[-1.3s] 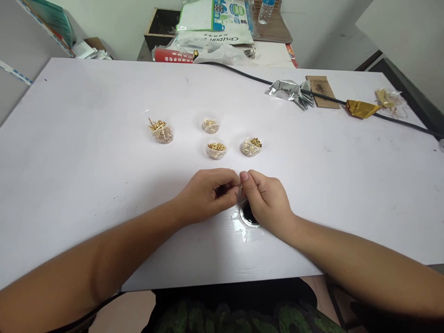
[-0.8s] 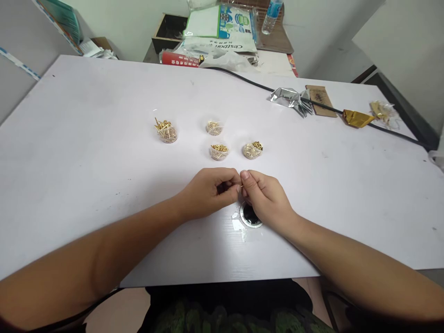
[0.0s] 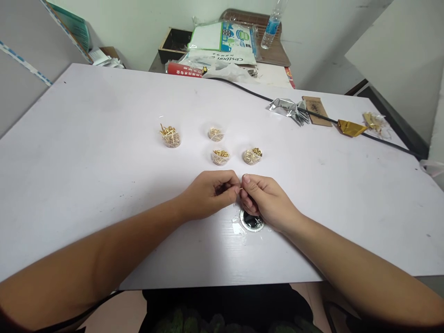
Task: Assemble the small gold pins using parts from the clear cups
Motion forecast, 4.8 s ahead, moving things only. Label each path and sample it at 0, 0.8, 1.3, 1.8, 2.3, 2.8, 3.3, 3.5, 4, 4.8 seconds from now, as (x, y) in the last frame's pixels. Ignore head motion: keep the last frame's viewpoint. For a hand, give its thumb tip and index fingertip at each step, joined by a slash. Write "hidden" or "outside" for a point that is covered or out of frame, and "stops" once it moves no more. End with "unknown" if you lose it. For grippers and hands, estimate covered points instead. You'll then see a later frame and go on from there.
small gold pin: (241, 189) (238, 180) (237, 179) (238, 180) (240, 184) stops
left hand: (238, 193)/(235, 198) (235, 180)/(231, 188) (236, 180)/(231, 188) (238, 182)/(232, 191) (240, 185)/(237, 195) (240, 186)/(237, 194) (239, 188)/(237, 196) stops
right hand: (241, 174)/(246, 197) (242, 179)/(241, 180) (240, 179)/(238, 180) (240, 176)/(239, 185) (242, 175)/(243, 188) (241, 177)/(242, 188) (243, 182)/(248, 192) stops

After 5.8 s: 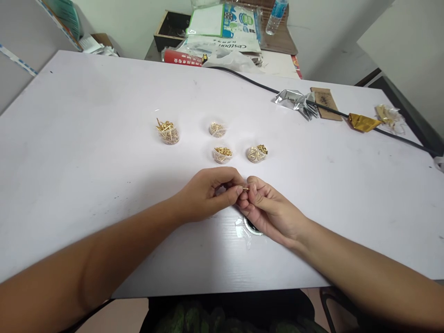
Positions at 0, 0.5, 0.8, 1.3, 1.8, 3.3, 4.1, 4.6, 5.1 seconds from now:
small gold pin: (246, 189) (246, 190) (245, 189) (246, 190) (245, 192) (244, 180) (255, 195) (255, 193) (255, 190)
left hand: (241, 193)/(242, 198) (241, 193)/(241, 199) (241, 194)/(240, 199) (241, 195)/(240, 201) (240, 195)/(241, 203) (238, 179)/(233, 190) (241, 184)/(237, 187) (239, 179)/(234, 183) (240, 178)/(234, 182)
right hand: (249, 185)/(255, 197) (249, 185)/(255, 197) (250, 187)/(255, 197) (248, 189)/(254, 198) (247, 190)/(253, 198) (251, 179)/(248, 185) (253, 182)/(248, 187) (252, 191)/(238, 186) (258, 190)/(247, 175)

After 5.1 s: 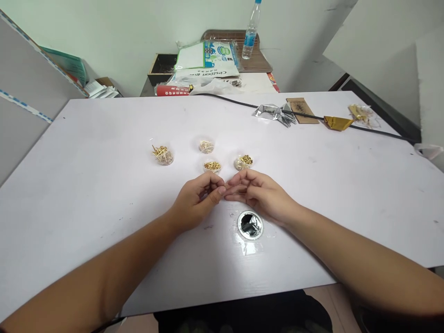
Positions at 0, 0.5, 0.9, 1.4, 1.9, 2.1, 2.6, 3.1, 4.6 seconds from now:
small gold pin: (240, 197) (240, 195) (239, 205) (239, 206) (231, 191) (229, 191) (229, 192) (230, 191) (229, 197)
left hand: (225, 188)/(223, 192) (233, 202)/(239, 200) (230, 204)/(237, 207) (232, 206)/(235, 212) (223, 195)/(227, 200) (226, 193)/(225, 196) (229, 194)/(225, 193) (228, 194)/(227, 201) (229, 199)/(226, 207)
right hand: (245, 197)/(233, 184) (251, 171)/(230, 175) (247, 173)/(224, 178) (243, 174)/(223, 181) (236, 185)/(228, 181) (233, 196)/(230, 188) (237, 193)/(231, 196) (236, 187)/(239, 192) (231, 198)/(234, 198)

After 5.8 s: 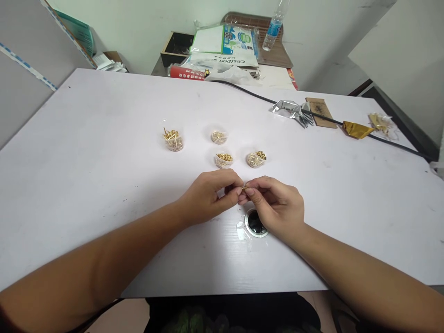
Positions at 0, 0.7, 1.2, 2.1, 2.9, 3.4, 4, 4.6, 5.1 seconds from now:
small gold pin: (244, 188) (244, 186) (244, 187) (248, 194) (250, 201) stops
left hand: (238, 191)/(241, 199) (238, 190)/(240, 196) (239, 191)/(241, 197) (241, 196)/(240, 201) (247, 202)/(243, 208) (247, 204)/(243, 209) (246, 203)/(244, 209) (244, 204)/(244, 208) (246, 204)/(248, 209)
right hand: (248, 190)/(247, 194) (245, 188)/(246, 190) (245, 188)/(245, 189) (249, 192)/(247, 208) (253, 202)/(252, 218) (256, 204)/(254, 221) stops

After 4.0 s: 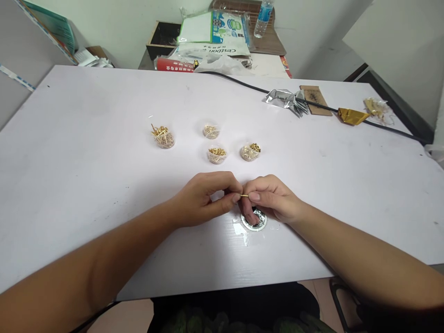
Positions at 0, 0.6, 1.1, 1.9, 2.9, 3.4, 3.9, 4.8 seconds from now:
small gold pin: (245, 195) (244, 194) (245, 196) (244, 194) hidden hidden hidden (241, 178)
tiny gold pin part: hidden hidden hidden hidden hidden hidden (218, 123) (237, 176)
left hand: (239, 199)/(237, 205) (237, 199)/(237, 204) (239, 199)/(241, 204) (237, 196)/(240, 202) (213, 112)/(215, 117) (204, 125)/(208, 130) (213, 121)/(217, 125) (234, 182)/(239, 171)
right hand: (247, 195)/(249, 214) (247, 195)/(248, 214) (248, 196)/(250, 214) (247, 193)/(248, 210) (235, 183)/(232, 181) (234, 182)/(223, 180) (233, 184)/(225, 181) (245, 178)/(242, 181)

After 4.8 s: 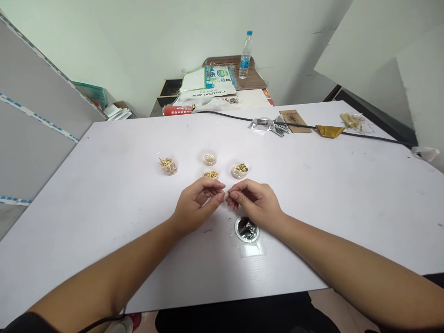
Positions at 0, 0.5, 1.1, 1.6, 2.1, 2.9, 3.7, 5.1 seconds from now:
tiny gold pin part: (223, 192) (223, 196) (222, 196) (223, 197) hidden hidden (222, 196) (225, 201)
left hand: (222, 197)/(224, 189) (223, 199)/(227, 191) (220, 198)/(221, 194) (222, 199)/(222, 193) (223, 201)/(224, 196) (220, 201)/(226, 198) (219, 200)/(223, 203) (226, 201)/(225, 215)
right hand: (230, 193)/(230, 197) (226, 198)/(228, 202) (228, 197)/(227, 198) (232, 198)/(226, 201) (229, 200)/(228, 203) (230, 198)/(228, 202) (228, 197)/(225, 197) (230, 195)/(229, 187)

